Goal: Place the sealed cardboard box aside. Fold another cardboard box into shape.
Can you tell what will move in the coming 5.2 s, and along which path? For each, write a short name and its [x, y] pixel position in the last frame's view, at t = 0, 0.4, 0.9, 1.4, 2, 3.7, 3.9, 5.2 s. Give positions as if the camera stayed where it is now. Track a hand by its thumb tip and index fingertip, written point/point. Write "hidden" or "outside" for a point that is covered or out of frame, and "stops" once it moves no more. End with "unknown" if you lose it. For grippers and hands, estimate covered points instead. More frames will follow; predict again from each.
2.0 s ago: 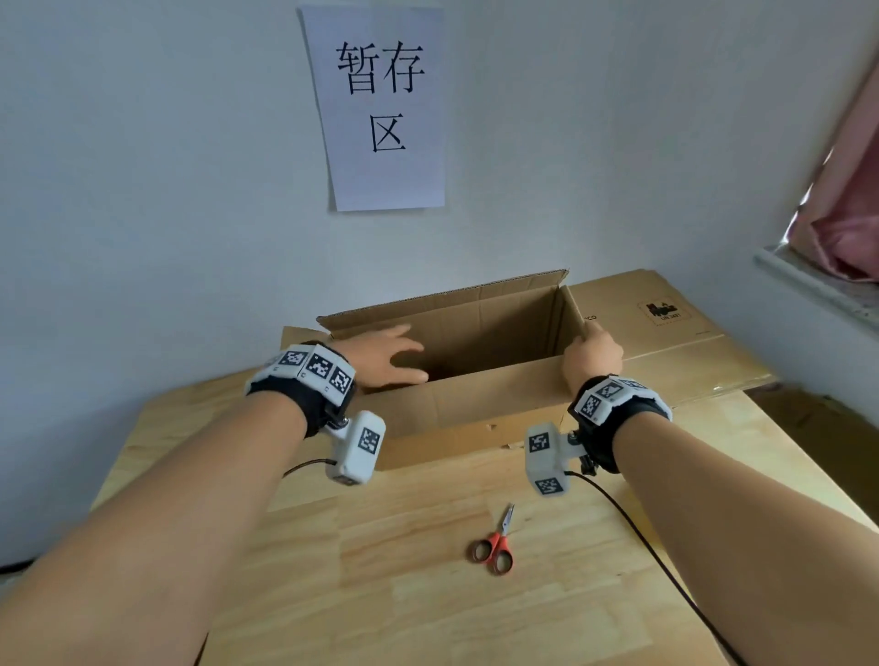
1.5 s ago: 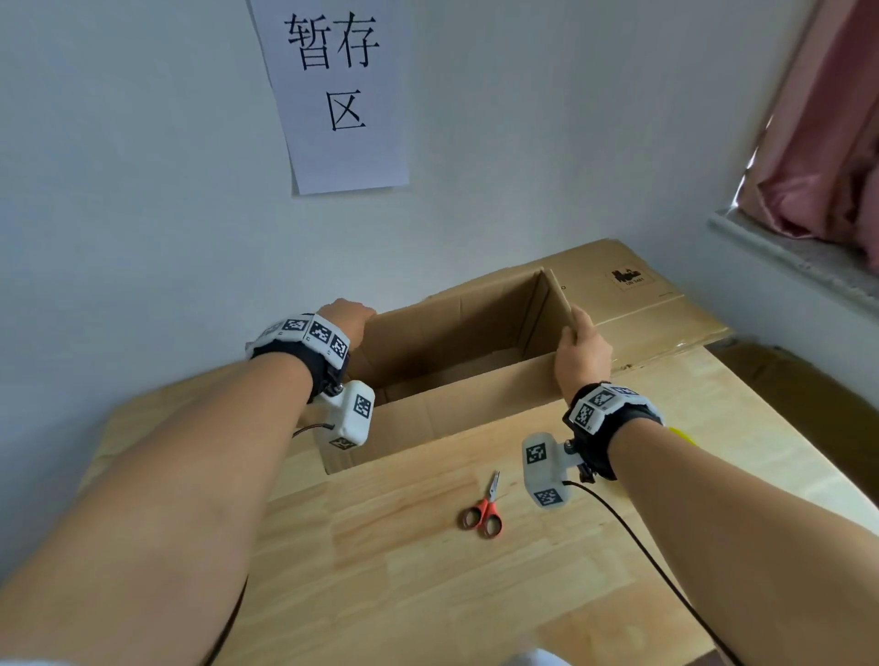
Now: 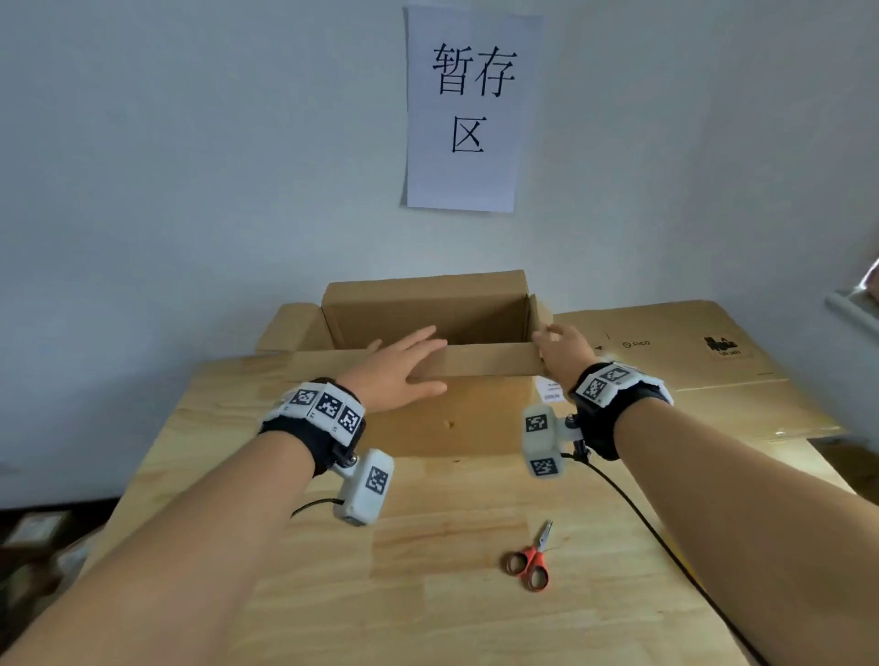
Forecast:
plain brown cardboard box: [433, 360] [328, 361] [275, 336] [271, 330] [249, 332] stops
PICO cardboard box with white shipping labels: [673, 364] [673, 364] [673, 364] [673, 364] [673, 364] [673, 364] [673, 364] [645, 374]
red-handled scissors: [532, 560] [532, 560] [532, 560] [532, 560] [532, 560] [831, 555] stops
left hand: [442, 384]/[445, 338] [309, 366]/[338, 329] [262, 333]/[282, 305] [265, 335]/[285, 291] [409, 445]/[427, 436] [631, 447]/[642, 449] [630, 445]/[644, 445] [554, 354]/[551, 372]
right hand: [534, 336]/[544, 329] [420, 336]/[425, 316] [396, 322]/[404, 319] [432, 350]/[429, 351] [566, 494]/[552, 491] [852, 555]/[843, 556] [857, 544]/[845, 533] [713, 424]/[709, 432]

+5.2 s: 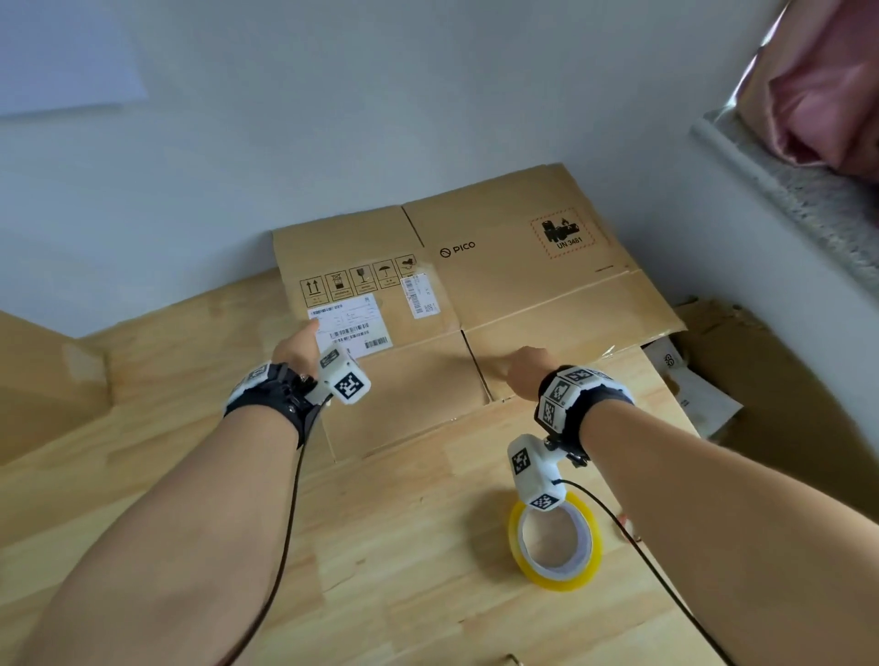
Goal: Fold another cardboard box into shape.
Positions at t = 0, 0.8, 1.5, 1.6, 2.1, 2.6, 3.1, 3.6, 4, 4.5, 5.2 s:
PICO cardboard box with white shipping labels: [460, 302] [332, 295] [201, 449] [199, 449] [151, 457] [182, 472] [173, 511] [80, 434] [178, 430] [221, 459] [295, 473]
left hand: [320, 318]/[330, 337] [74, 416]/[99, 388] outside outside outside outside outside unknown
right hand: [523, 372]/[525, 376] [413, 330]/[402, 269] outside outside outside outside outside outside [177, 481]/[172, 434] [193, 544]/[237, 526] [362, 547]/[371, 520]

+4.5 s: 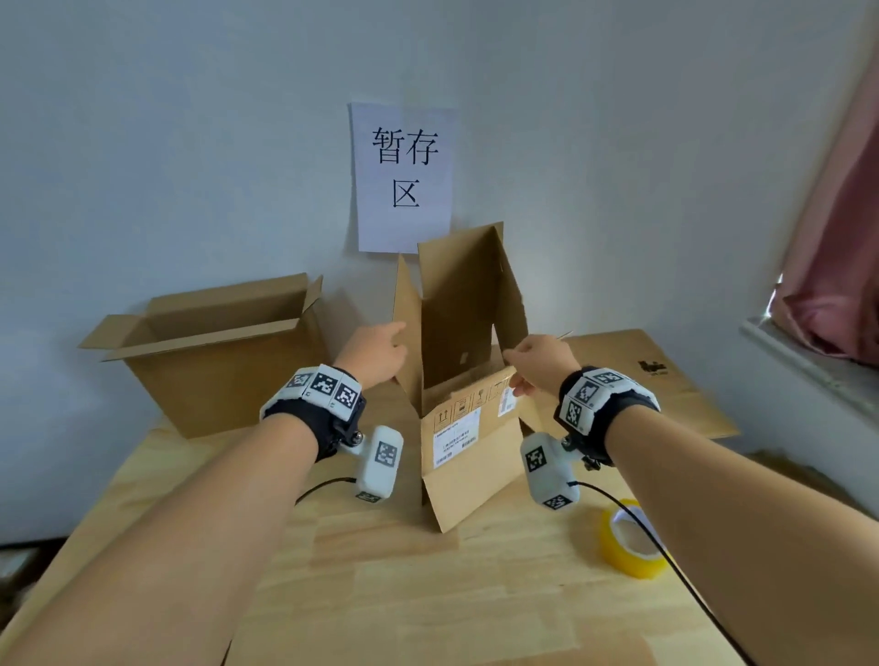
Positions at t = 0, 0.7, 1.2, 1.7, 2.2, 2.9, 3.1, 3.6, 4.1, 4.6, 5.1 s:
PICO cardboard box with white shipping labels: [467, 378] [491, 405] [454, 430] [449, 422] [476, 418] [451, 442] [457, 437] [454, 431] [469, 426] [458, 429] [449, 433]
left hand: [399, 337]/[408, 317] [456, 356]/[457, 358] [422, 395]/[447, 379] [410, 394]/[445, 407] [436, 400]/[421, 408] [415, 495]/[443, 467] [405, 482]/[445, 451] [519, 434]/[503, 447] [510, 432]/[495, 441] [458, 435]/[451, 448] [430, 413]/[433, 420]
right hand: [508, 348]/[510, 360] [556, 379]/[552, 386] [518, 397]/[521, 403] [509, 424]/[511, 427] [564, 389]/[562, 393] [521, 399]/[554, 381] [528, 392]/[551, 351] [534, 356]/[528, 371] [548, 346]/[544, 355] [517, 415]/[504, 392] [498, 434]/[502, 405]

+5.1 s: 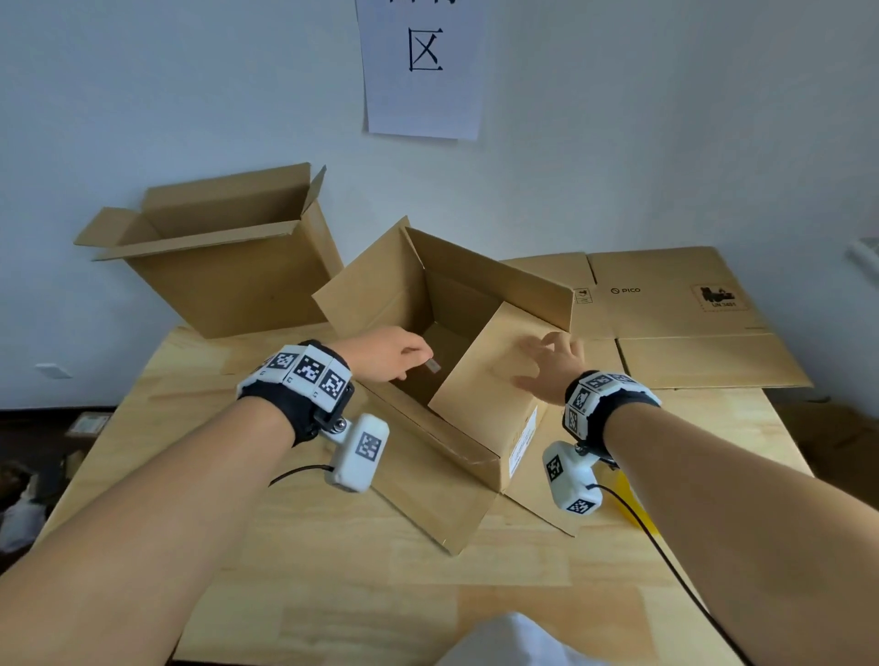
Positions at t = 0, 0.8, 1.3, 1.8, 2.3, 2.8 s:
PICO cardboard box with white shipping labels: [453, 371] [433, 371] [433, 364] [421, 352] stops
left hand: [429, 352]/[434, 357] [376, 368]/[376, 369] [408, 337]/[390, 327] [406, 330]/[393, 315] [308, 317]/[334, 275] [332, 320]/[365, 288]
right hand: [511, 375]/[522, 340] [501, 392]/[497, 383] [514, 434]/[513, 379] [501, 346]/[498, 327] [468, 400]/[465, 364] [466, 372]/[477, 356]

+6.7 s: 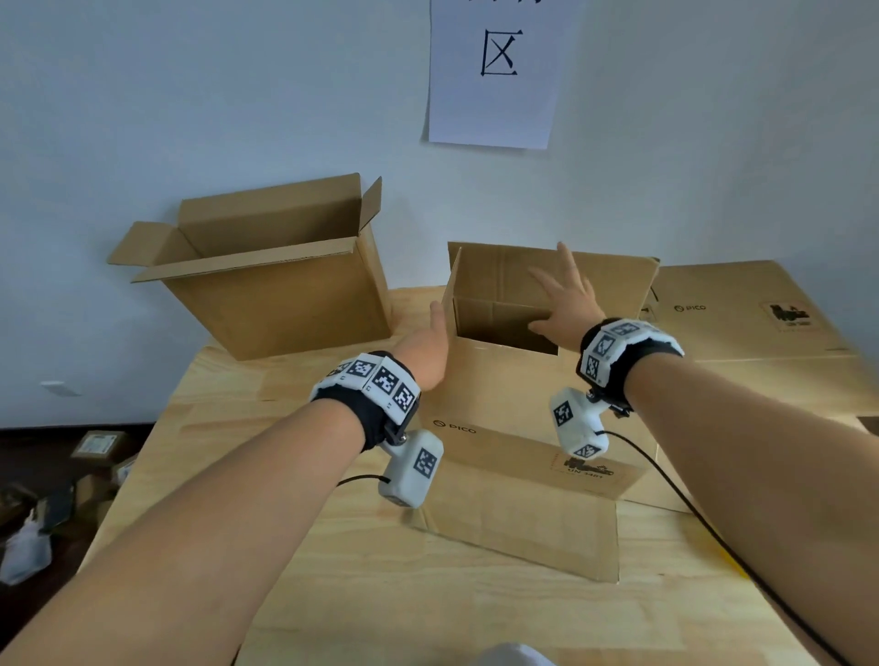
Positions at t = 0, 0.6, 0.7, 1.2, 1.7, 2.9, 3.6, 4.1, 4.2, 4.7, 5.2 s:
PICO cardboard box with white shipping labels: [529, 391] [534, 394] [536, 392] [536, 383] [528, 401] [521, 401] [534, 390] [529, 381] [520, 374] [462, 342] [485, 337]
left hand: [426, 364]/[428, 295] [468, 373]/[468, 312] [505, 397]/[486, 337] [459, 420]/[485, 368] [453, 420]/[486, 376] [421, 438]/[425, 439] [436, 441]/[440, 441] [426, 375]/[424, 396] [426, 351]/[425, 386] [403, 282]/[391, 298] [434, 298]/[416, 305]
right hand: [534, 326]/[528, 276] [523, 407]/[505, 363] [524, 409]/[508, 366] [562, 281]/[555, 240] [513, 375]/[519, 350] [466, 436]/[493, 356] [484, 410]/[508, 341] [491, 372]/[523, 314] [494, 345]/[525, 310] [500, 292]/[530, 298] [539, 290]/[538, 294]

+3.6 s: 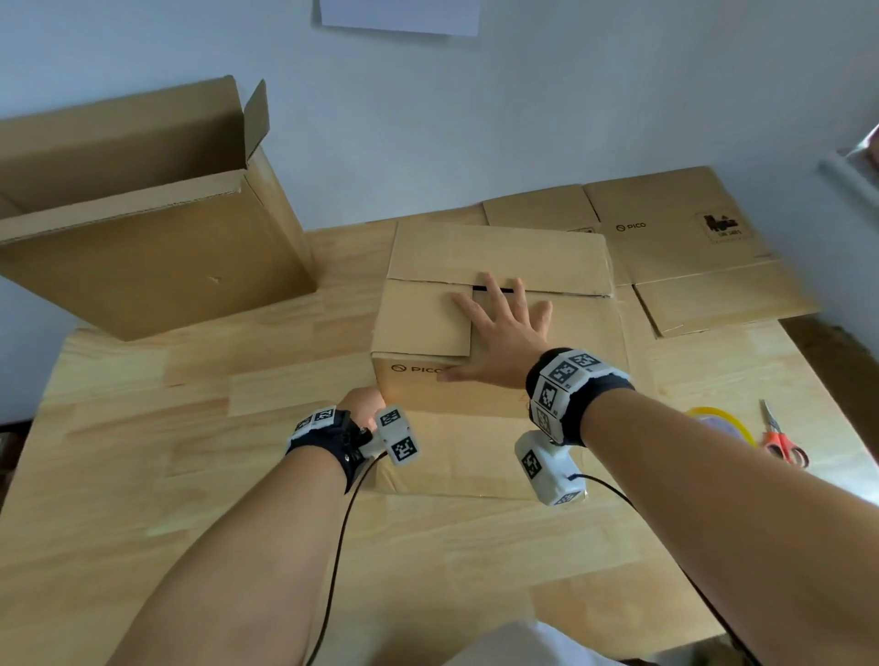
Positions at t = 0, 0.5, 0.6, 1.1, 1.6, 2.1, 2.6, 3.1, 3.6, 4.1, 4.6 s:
PICO cardboard box with white shipping labels: [488, 343] [482, 336] [473, 331] [402, 306] [429, 296] [459, 303] [544, 297] [552, 332] [547, 335] [536, 331] [530, 334]
left hand: [385, 410]/[390, 412] [363, 342]/[365, 364] [359, 317]/[364, 355] [313, 236]/[302, 256] [358, 255]/[336, 264] [379, 331]/[377, 265] [467, 309]/[467, 321] [528, 403]/[536, 385] [509, 420]/[516, 398] [508, 416]/[503, 409] [455, 394]/[496, 403]
right hand: [436, 377]/[454, 292] [440, 337]/[470, 260] [441, 306]/[472, 254] [443, 240]/[478, 241] [490, 232]/[487, 235] [538, 259]/[536, 235] [616, 338]/[599, 306] [580, 420]/[578, 420] [625, 373]/[637, 349] [594, 387]/[572, 362] [550, 399]/[561, 355]

